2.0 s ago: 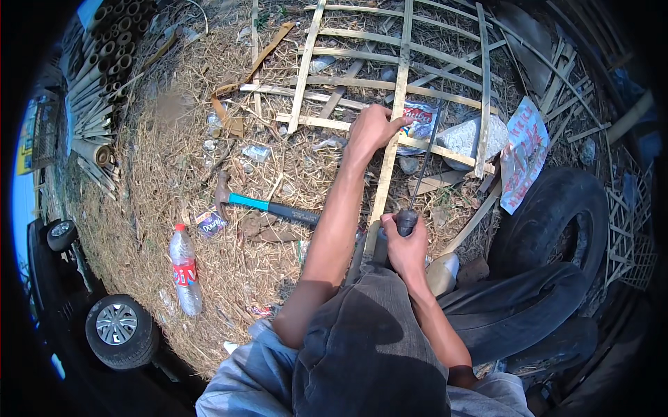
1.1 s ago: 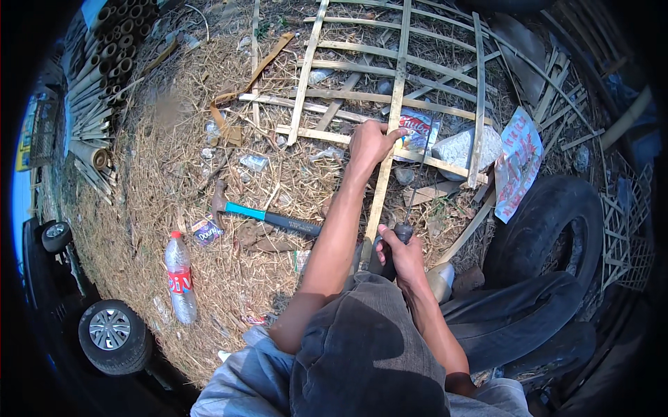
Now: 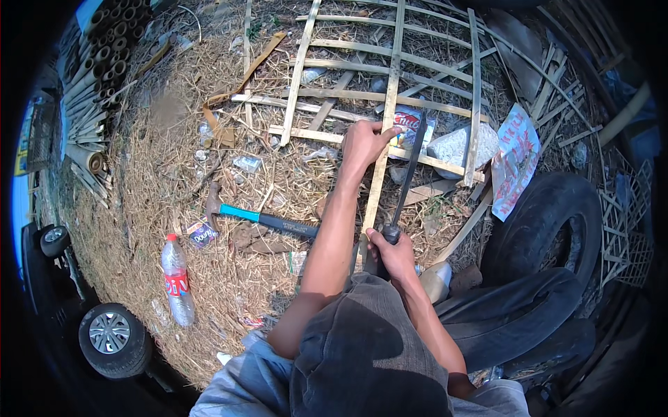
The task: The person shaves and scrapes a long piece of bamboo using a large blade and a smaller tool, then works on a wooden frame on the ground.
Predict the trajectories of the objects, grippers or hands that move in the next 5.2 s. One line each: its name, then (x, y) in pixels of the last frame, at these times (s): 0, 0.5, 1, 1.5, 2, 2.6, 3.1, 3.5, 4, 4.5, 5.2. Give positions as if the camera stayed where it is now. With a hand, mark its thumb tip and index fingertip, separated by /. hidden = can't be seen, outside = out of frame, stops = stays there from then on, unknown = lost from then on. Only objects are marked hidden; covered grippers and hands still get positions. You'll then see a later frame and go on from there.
long bamboo strip: (390, 104) (390, 105) (367, 93) (373, 91) (407, 94) (410, 89) (427, 93) stops
machete with dark handle: (407, 183) (407, 184) (422, 187) (450, 210) (521, 231) (495, 231) (488, 227) (484, 226) (483, 223) (485, 223) (470, 219)
left hand: (401, 130)/(388, 130) (399, 130)/(386, 132) (370, 90)/(377, 104) (375, 92)/(382, 108) (416, 100)/(417, 112) (418, 96)/(420, 105) (436, 101)/(438, 110) (430, 97)/(432, 106) (435, 102)/(432, 111) stops
right hand: (370, 230)/(373, 243) (369, 231)/(373, 240) (390, 235)/(397, 245) (425, 256)/(431, 252) (482, 269)/(482, 267) (463, 267)/(458, 269) (457, 268)/(453, 270) (455, 266)/(450, 269) (453, 262)/(448, 267) (452, 259)/(447, 269) (451, 258)/(436, 278)

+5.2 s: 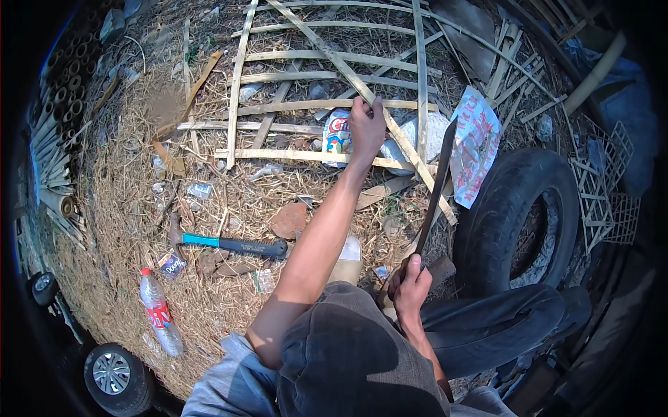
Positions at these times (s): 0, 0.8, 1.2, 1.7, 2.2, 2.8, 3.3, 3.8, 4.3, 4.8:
machete with dark handle: (430, 214) (428, 206) (433, 203) (432, 207) (436, 206) (421, 209) (420, 206) (418, 207) (408, 210) (410, 208)
left hand: (381, 97)/(377, 107) (378, 100)/(372, 107) (377, 99)/(374, 106) (375, 99)/(372, 107) (378, 101)/(377, 106) (379, 98)/(382, 115) (379, 98)/(384, 119) (381, 98)/(385, 118) (375, 101)/(379, 118) (373, 102)/(376, 123)
right hand: (415, 256)/(403, 278) (417, 247)/(404, 269) (426, 243)/(409, 265) (425, 242)/(410, 265) (428, 246)/(411, 267) (395, 250)/(406, 259) (393, 251)/(407, 255) (383, 251)/(383, 259) (373, 256)/(379, 258) (373, 255)/(379, 258)

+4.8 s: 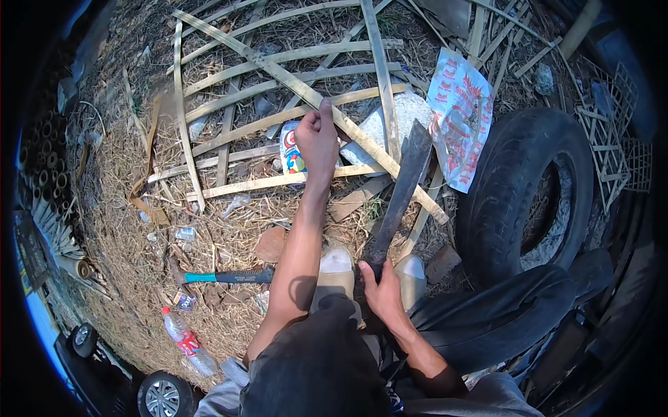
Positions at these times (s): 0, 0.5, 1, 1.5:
long bamboo strip: (311, 97) (333, 113) (333, 113) (340, 124)
machete with dark handle: (398, 205) (403, 204) (393, 189) (394, 180)
left hand: (326, 102)/(337, 124) (388, 154)/(337, 127) (391, 164)/(351, 141) (387, 161)/(350, 134)
right hand: (363, 264)/(373, 264) (367, 262)/(370, 263) (358, 238)/(369, 236) (362, 226)/(374, 226)

